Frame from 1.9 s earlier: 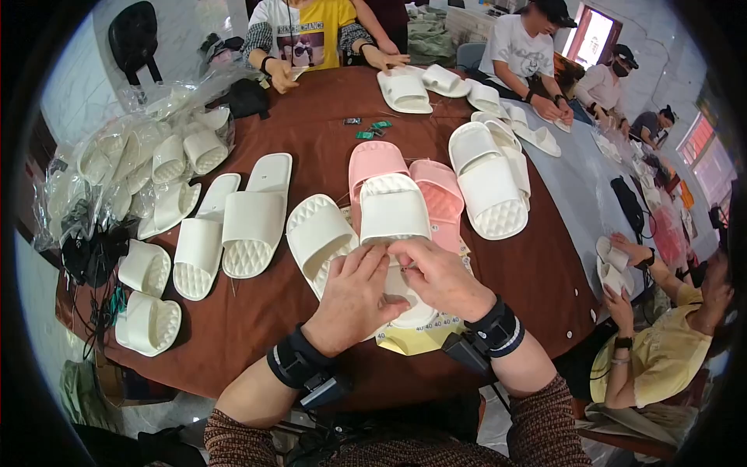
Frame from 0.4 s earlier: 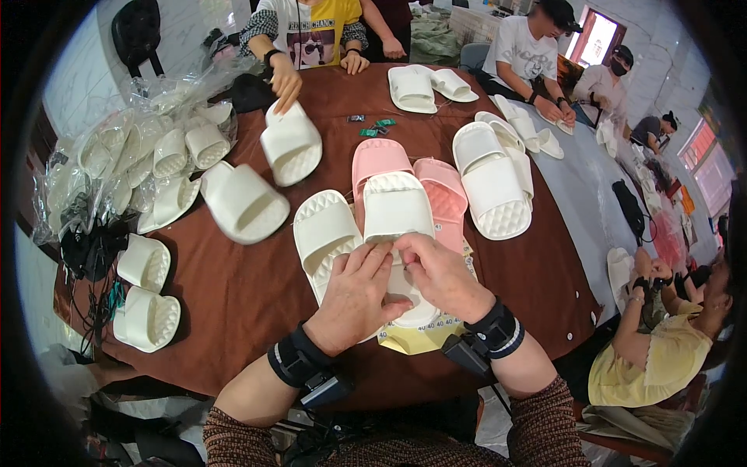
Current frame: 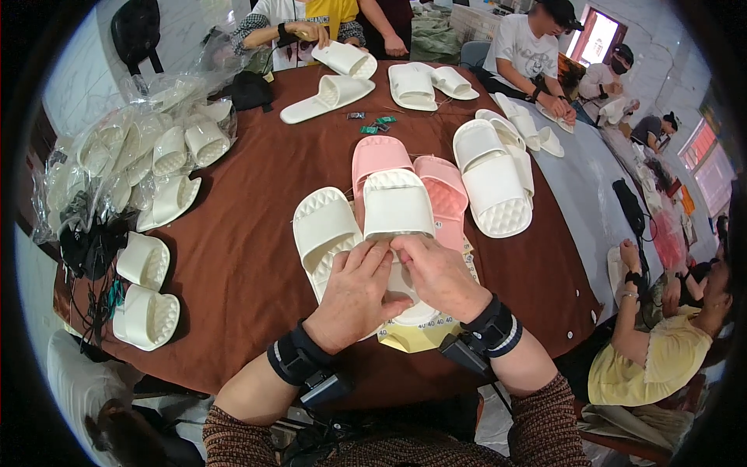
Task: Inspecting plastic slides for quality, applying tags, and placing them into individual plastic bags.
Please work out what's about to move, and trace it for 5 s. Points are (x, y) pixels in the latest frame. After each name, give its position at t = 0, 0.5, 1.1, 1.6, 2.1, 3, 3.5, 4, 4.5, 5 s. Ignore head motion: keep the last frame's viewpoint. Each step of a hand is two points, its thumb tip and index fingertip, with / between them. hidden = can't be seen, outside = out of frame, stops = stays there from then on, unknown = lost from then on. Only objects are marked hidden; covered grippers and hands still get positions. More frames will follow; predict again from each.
right hand: (410, 264)/(401, 248) (413, 263)/(406, 247) (407, 264)/(401, 248) (404, 266)/(402, 251) (417, 257)/(413, 249) (415, 263)/(412, 250) (435, 267)/(433, 254) stops

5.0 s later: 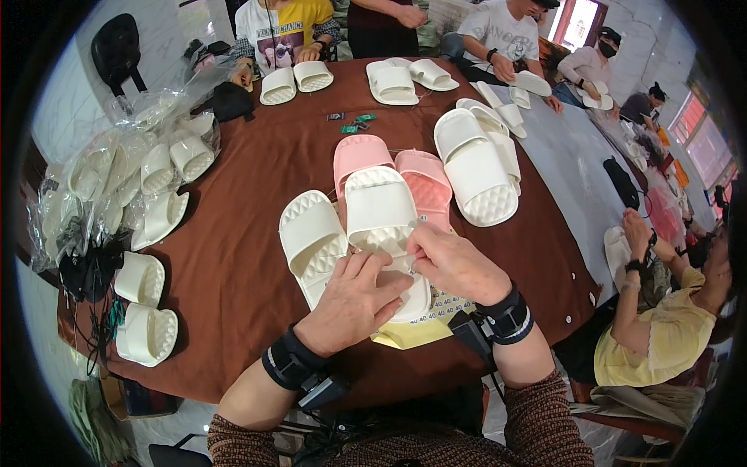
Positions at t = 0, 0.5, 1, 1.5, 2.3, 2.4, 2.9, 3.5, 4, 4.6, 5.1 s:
white plastic slide: (384, 241) (383, 239) (384, 239) (383, 239) (388, 242) (385, 242) (387, 248) (401, 225) (403, 226) (400, 233) (396, 218)
white plastic slide: (316, 249) (316, 249) (316, 249) (316, 249) (327, 265) (327, 265) (325, 272) (335, 258) (340, 258) (341, 261) (342, 256)
right hand: (420, 261)/(419, 249) (420, 258)/(419, 246) (420, 258)/(420, 245) (419, 257)/(420, 245) (418, 227)/(428, 204) (413, 230)/(424, 199) (410, 237)/(418, 197) (426, 212)/(438, 179) (426, 212)/(436, 181) (418, 223)/(424, 206) (386, 252)/(386, 240)

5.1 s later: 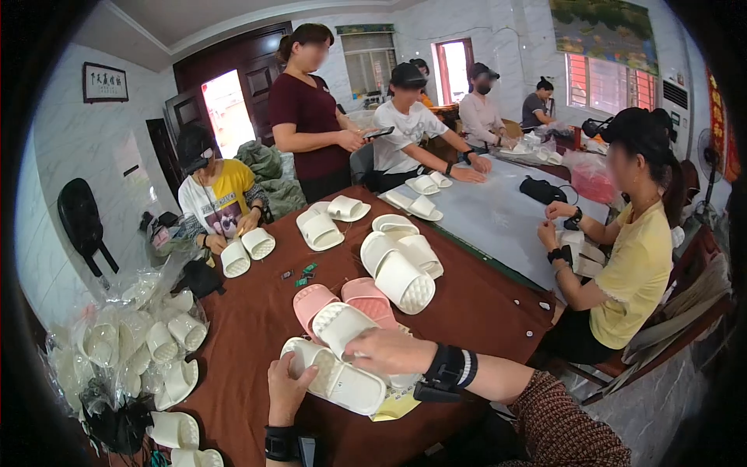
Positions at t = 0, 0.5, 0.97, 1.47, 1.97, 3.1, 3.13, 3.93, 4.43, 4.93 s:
white plastic slide: (354, 334) (356, 335) (377, 315) (449, 274) (480, 302) (476, 280) (478, 279) (476, 258) (476, 262) (481, 269)
white plastic slide: (333, 376) (330, 372) (336, 354) (409, 318) (432, 354) (468, 325) (470, 323) (452, 286) (451, 288) (457, 292)
left hand: (315, 370)/(293, 356) (314, 368)/(292, 352) (304, 365)/(292, 343) (305, 361)/(297, 345) (316, 367)/(313, 355) (326, 373)/(323, 361) stops
right hand: (357, 359)/(354, 351) (345, 379)/(331, 356) (346, 359)/(341, 336) (436, 316)/(434, 292) (461, 328)/(465, 299) (478, 301)/(475, 298) (479, 299)/(475, 296) (464, 271)/(462, 266) (477, 283)/(465, 263) (442, 301)/(422, 287)

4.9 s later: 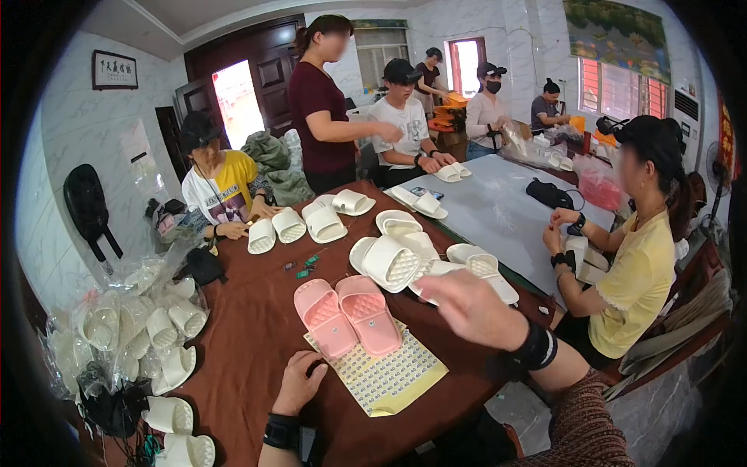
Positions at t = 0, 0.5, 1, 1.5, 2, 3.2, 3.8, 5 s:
white plastic slide: (187, 452) (187, 452) (187, 452) (187, 452) (192, 455) (259, 381) (278, 369) (304, 358)
white plastic slide: (168, 414) (168, 414) (168, 414) (168, 414) (172, 413) (239, 350) (252, 344) (260, 341)
left hand: (324, 368)/(320, 357) (320, 370)/(318, 359) (319, 371)/(316, 359) (328, 361)/(325, 351) (166, 413)/(152, 409) (208, 363)/(213, 358) (228, 368)/(223, 361) (264, 371)/(254, 348)
right hand: (439, 301)/(419, 285) outside outside (376, 376)/(370, 372) (379, 379)/(372, 374) (367, 383)/(358, 381) (361, 383)/(353, 382) (344, 393)/(340, 395)

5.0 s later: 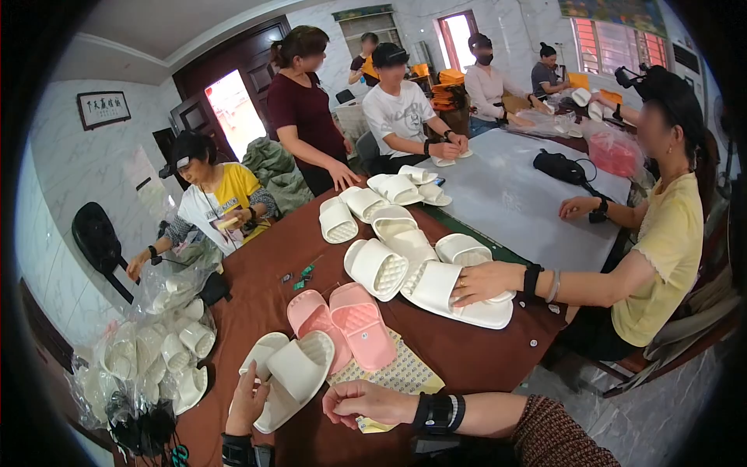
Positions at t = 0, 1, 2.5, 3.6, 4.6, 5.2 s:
white plastic slide: (293, 377) (294, 383) (303, 376) (280, 387) (300, 382) (332, 380)
white plastic slide: (261, 357) (255, 372) (261, 376) (268, 385) (270, 383) (298, 388)
left hand: (267, 386)/(256, 365) (279, 393)/(276, 371) (278, 383)/(270, 359) (276, 414)/(263, 394) (289, 418)/(270, 391) (307, 428)/(299, 404)
right hand: (333, 411)/(329, 413) (332, 413)/(327, 415) (330, 410)/(325, 412) (308, 373)/(303, 358) (320, 379)/(305, 342) (352, 365)/(316, 355)

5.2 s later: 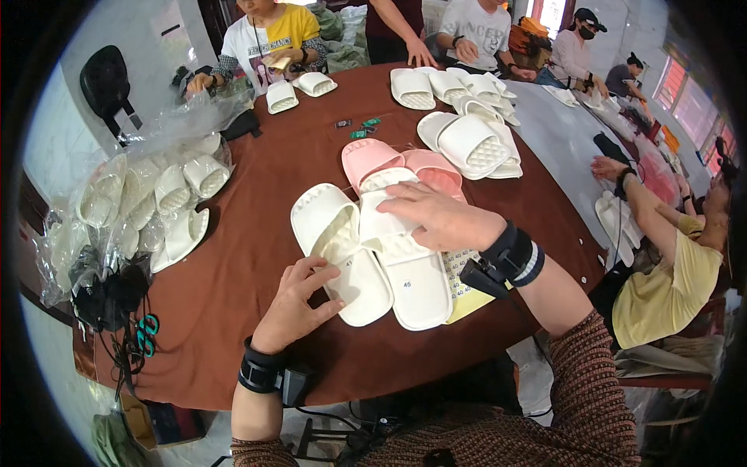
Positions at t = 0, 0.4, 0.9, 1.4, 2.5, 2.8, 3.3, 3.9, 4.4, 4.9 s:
small round size sticker: (407, 285) (407, 285) (407, 285) hidden (410, 290) hidden hidden hidden (429, 275) (434, 279)
right hand: (420, 236)/(383, 212) (414, 272)/(408, 264) (411, 277)/(404, 268) (410, 280)/(401, 273) (414, 285)/(407, 278) (414, 287)/(407, 279) (431, 281)/(422, 272) (433, 271)/(430, 267) (435, 273)/(433, 264) (431, 267)/(431, 260)

